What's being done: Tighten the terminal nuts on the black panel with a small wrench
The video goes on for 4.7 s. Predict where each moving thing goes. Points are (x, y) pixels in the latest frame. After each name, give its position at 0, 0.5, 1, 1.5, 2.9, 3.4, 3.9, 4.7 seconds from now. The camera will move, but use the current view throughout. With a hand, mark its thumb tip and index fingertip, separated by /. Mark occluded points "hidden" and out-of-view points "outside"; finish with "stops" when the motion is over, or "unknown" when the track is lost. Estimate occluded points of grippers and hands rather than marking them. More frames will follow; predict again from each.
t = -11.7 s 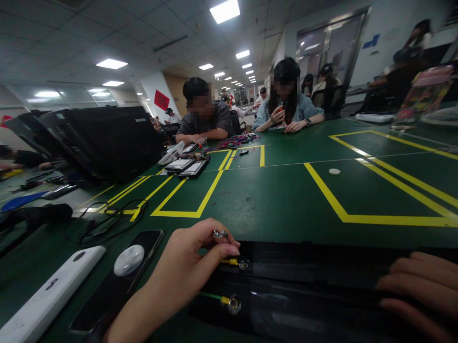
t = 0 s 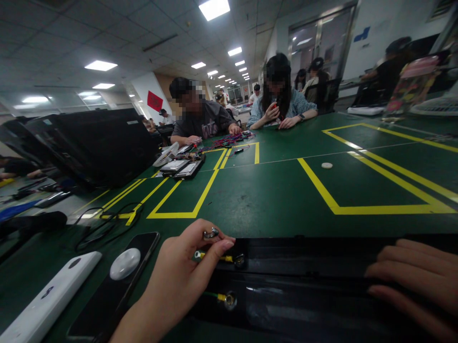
small silver wrench: (222, 244) (221, 247) (207, 229) (220, 242) (200, 232) (217, 236) (219, 240) (217, 242)
left hand: (225, 239)/(224, 247) (227, 239)/(220, 248) (215, 223)/(209, 228) (225, 238)/(221, 244) (201, 213)/(196, 222) (216, 226)/(213, 224) (219, 229)/(219, 231) (217, 233)/(217, 231)

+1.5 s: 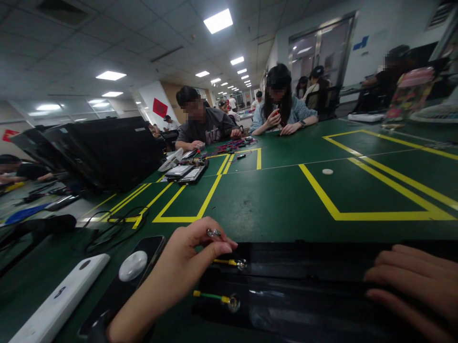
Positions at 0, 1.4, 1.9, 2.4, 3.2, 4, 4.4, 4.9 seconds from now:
small silver wrench: (225, 246) (206, 236) (221, 240) (223, 244) (221, 245) (227, 248) (229, 242) (224, 245)
left hand: (229, 242)/(225, 248) (207, 218)/(202, 226) (221, 230)/(218, 228) (223, 234)/(223, 235) (222, 237)/(222, 235) (227, 242)/(227, 243) (232, 239)/(232, 241) (221, 236)/(221, 243)
right hand: (361, 295)/(350, 269) (376, 302)/(363, 285) (375, 302)/(363, 283) (376, 298)/(365, 282) (366, 304)/(355, 277) (372, 297)/(360, 280) stops

